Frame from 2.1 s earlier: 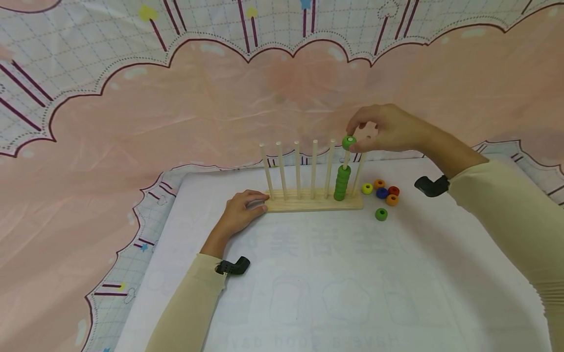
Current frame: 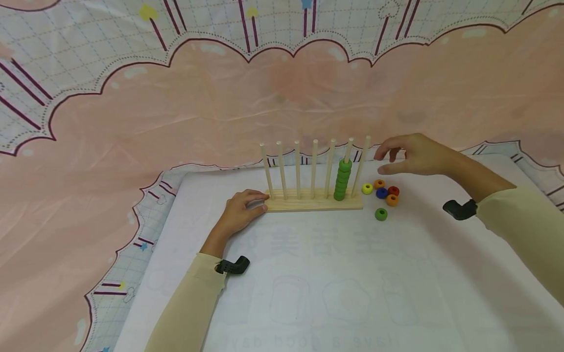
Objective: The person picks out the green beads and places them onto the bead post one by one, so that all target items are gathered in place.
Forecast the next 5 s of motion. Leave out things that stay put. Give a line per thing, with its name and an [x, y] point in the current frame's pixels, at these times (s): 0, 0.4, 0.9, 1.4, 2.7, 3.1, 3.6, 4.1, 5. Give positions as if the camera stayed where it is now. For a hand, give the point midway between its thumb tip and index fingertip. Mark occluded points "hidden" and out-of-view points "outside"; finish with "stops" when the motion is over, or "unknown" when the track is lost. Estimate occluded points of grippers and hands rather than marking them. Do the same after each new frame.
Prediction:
green wooden bead: [381, 214] [381, 214] [381, 214] [381, 214] [379, 209] [380, 203] [383, 184] [386, 161] [364, 130]
right hand: [370, 167] [377, 187] [377, 204] [376, 214] [376, 211] [375, 206] [379, 187] [381, 164] [361, 133]

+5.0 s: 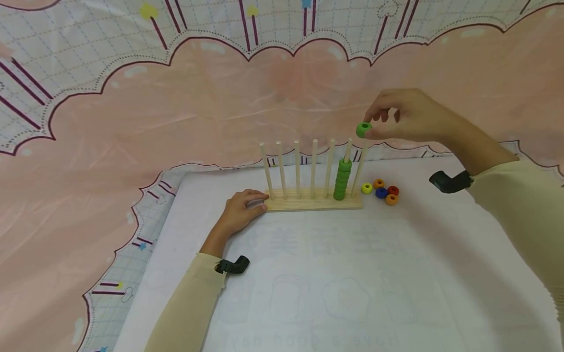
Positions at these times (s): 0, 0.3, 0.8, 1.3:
green wooden bead: [363, 129] [354, 134] [349, 141] [349, 141]
right hand: [361, 131] [350, 136] [344, 142] [344, 142]

